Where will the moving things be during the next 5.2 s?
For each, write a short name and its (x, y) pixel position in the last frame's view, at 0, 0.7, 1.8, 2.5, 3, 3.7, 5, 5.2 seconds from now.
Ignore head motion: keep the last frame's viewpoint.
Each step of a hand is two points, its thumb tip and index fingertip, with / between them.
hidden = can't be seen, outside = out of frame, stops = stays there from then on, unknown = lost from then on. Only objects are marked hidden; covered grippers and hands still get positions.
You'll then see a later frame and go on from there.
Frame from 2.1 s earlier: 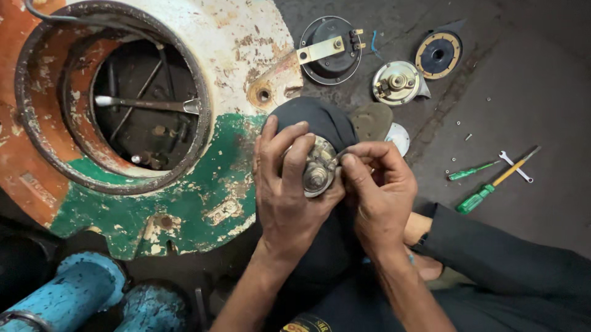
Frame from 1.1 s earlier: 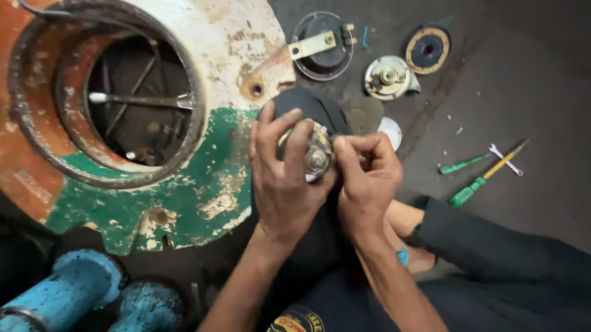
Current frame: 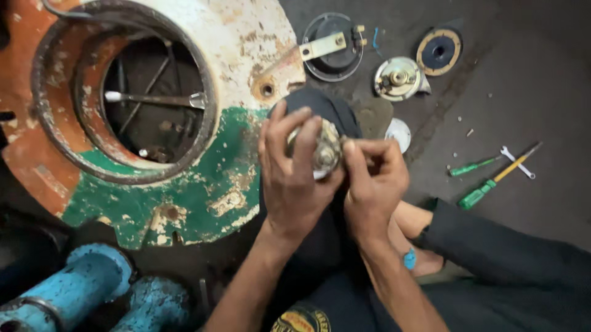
left hand: (338, 152)/(316, 119) (339, 156)/(321, 120) (336, 155)/(321, 118) (343, 160)/(320, 119) stops
right hand: (346, 137)/(352, 143) (350, 141)/(357, 148) (348, 145)/(359, 153) (360, 144)/(366, 150) (356, 139)/(364, 150) (355, 138)/(361, 149) (352, 131)/(359, 142) (351, 135)/(357, 145)

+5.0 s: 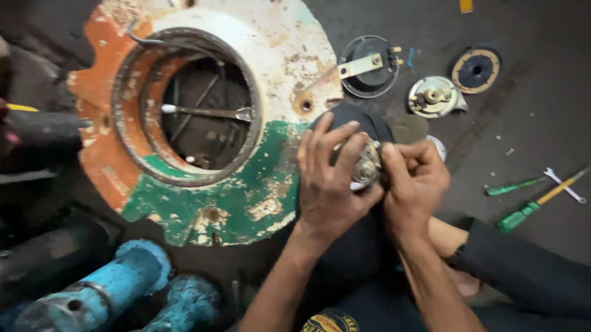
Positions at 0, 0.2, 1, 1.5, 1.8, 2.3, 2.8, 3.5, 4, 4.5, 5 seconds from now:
right hand: (390, 152)/(396, 163) (389, 156)/(394, 165) (387, 160)/(391, 170) (391, 163)/(395, 171) (391, 157)/(396, 166) (413, 163)/(417, 173) (398, 157)/(404, 160) (384, 153)/(392, 160) (383, 138)/(390, 150) (382, 146)/(391, 158) (382, 148)/(388, 156)

